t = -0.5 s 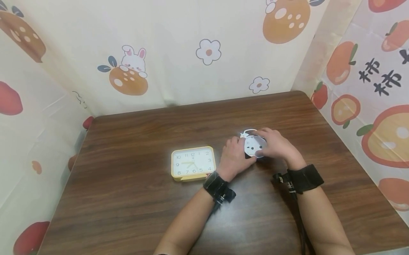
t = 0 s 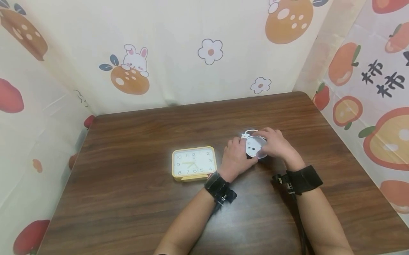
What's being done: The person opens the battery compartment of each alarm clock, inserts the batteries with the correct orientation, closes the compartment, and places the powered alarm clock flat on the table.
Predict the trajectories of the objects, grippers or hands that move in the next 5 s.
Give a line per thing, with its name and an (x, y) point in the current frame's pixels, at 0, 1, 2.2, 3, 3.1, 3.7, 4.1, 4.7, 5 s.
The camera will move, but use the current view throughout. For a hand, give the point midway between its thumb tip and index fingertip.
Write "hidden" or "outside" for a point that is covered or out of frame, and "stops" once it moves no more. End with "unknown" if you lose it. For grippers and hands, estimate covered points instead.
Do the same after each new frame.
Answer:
round black and white twin-bell alarm clock: (254, 146) (256, 146) (259, 144) (261, 147) (261, 148) (260, 148) (258, 148) (261, 150) (261, 150)
left hand: (252, 151) (252, 150) (256, 149) (260, 153) (260, 154) (258, 153) (257, 153) (260, 148) (262, 151)
right hand: (257, 145) (262, 142) (266, 147) (267, 150) (267, 150) (263, 149) (262, 149) (264, 154) (263, 153)

